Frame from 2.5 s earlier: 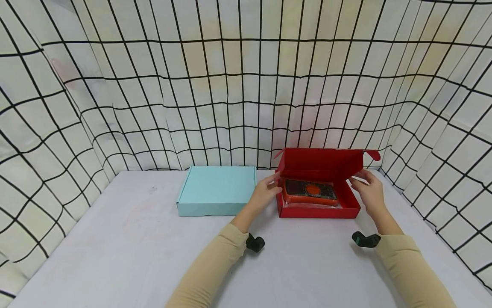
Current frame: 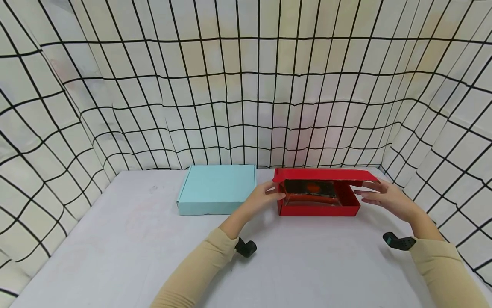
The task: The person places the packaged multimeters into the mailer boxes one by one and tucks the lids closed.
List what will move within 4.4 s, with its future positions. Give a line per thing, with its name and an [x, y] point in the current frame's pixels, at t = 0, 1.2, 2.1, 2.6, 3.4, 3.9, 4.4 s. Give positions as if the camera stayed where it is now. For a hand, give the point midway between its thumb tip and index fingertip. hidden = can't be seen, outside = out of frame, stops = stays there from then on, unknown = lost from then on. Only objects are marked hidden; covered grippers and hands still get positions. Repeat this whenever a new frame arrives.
left hand: [273, 185] [276, 177] [276, 185] [276, 188] [275, 194] [276, 197] [281, 196]
right hand: [348, 185] [350, 178] [347, 185] [344, 188] [342, 193] [338, 196] [329, 196]

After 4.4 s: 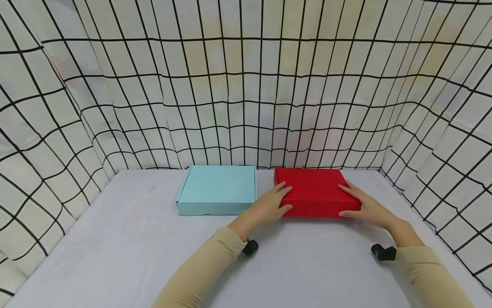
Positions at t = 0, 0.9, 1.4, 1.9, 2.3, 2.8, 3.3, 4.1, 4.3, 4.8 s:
left hand: [281, 197] [281, 203] [280, 207] [280, 206] [281, 206] stops
right hand: [329, 198] [324, 201] [324, 200] [329, 201] [345, 208] [348, 213] [348, 216] stops

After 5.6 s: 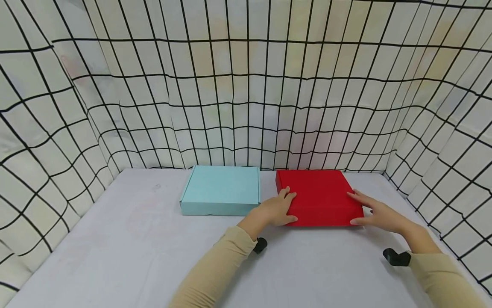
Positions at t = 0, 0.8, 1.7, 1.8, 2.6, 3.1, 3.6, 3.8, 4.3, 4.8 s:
left hand: [285, 206] [277, 207] [275, 219] [275, 219] stops

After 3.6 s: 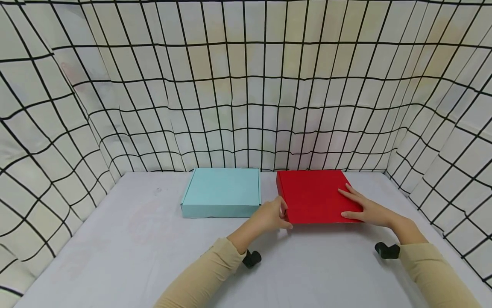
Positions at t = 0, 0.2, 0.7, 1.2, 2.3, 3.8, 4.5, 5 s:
left hand: [278, 219] [279, 219] [279, 218] [279, 218] [278, 219] [287, 204] stops
right hand: [330, 202] [334, 204] [349, 210] [354, 215] [353, 218] [334, 198] [330, 204] [329, 203]

